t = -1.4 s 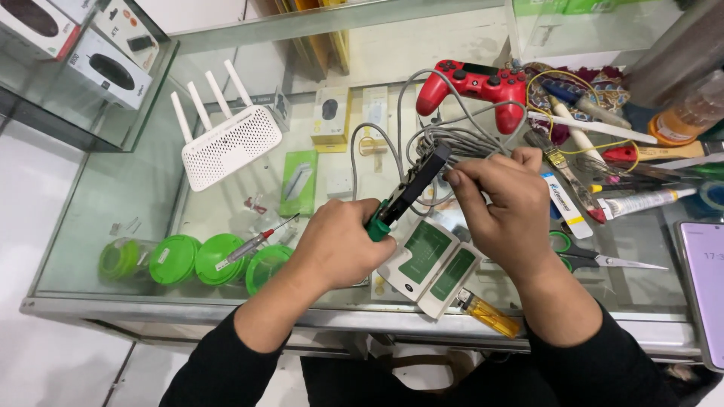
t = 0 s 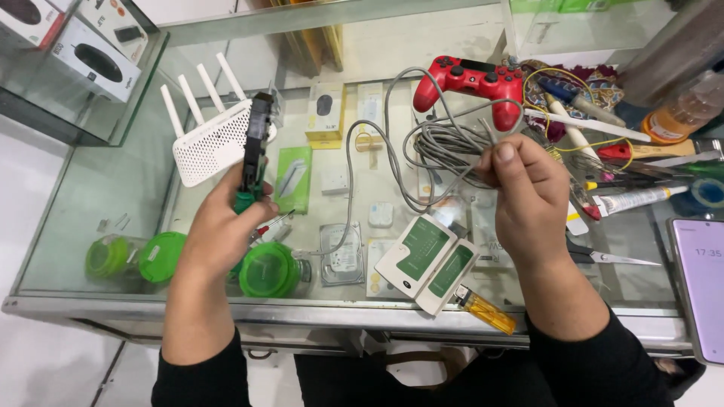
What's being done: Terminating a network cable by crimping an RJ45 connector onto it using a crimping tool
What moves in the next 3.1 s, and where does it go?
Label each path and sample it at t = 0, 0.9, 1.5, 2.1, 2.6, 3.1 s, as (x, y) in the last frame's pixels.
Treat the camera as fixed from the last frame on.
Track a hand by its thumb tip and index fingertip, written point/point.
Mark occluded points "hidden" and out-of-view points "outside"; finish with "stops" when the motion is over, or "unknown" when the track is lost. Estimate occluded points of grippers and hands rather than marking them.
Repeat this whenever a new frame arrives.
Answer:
black crimping tool with green handles: (252, 172) (401, 240) (409, 235) (420, 239) (414, 239) (287, 181)
grey network cable: (447, 145) (450, 145) (454, 146) (455, 151) (464, 154) (454, 150)
left hand: (276, 208)/(269, 179) (400, 287)/(436, 249) (400, 285)/(424, 193) (410, 298)/(434, 204) (410, 292)/(436, 228) (312, 198)/(280, 149)
right hand: (504, 144)/(481, 165) (446, 186)/(458, 174) (470, 183)/(478, 174) (478, 203)/(481, 190) (482, 195)/(489, 182) (505, 152)/(499, 160)

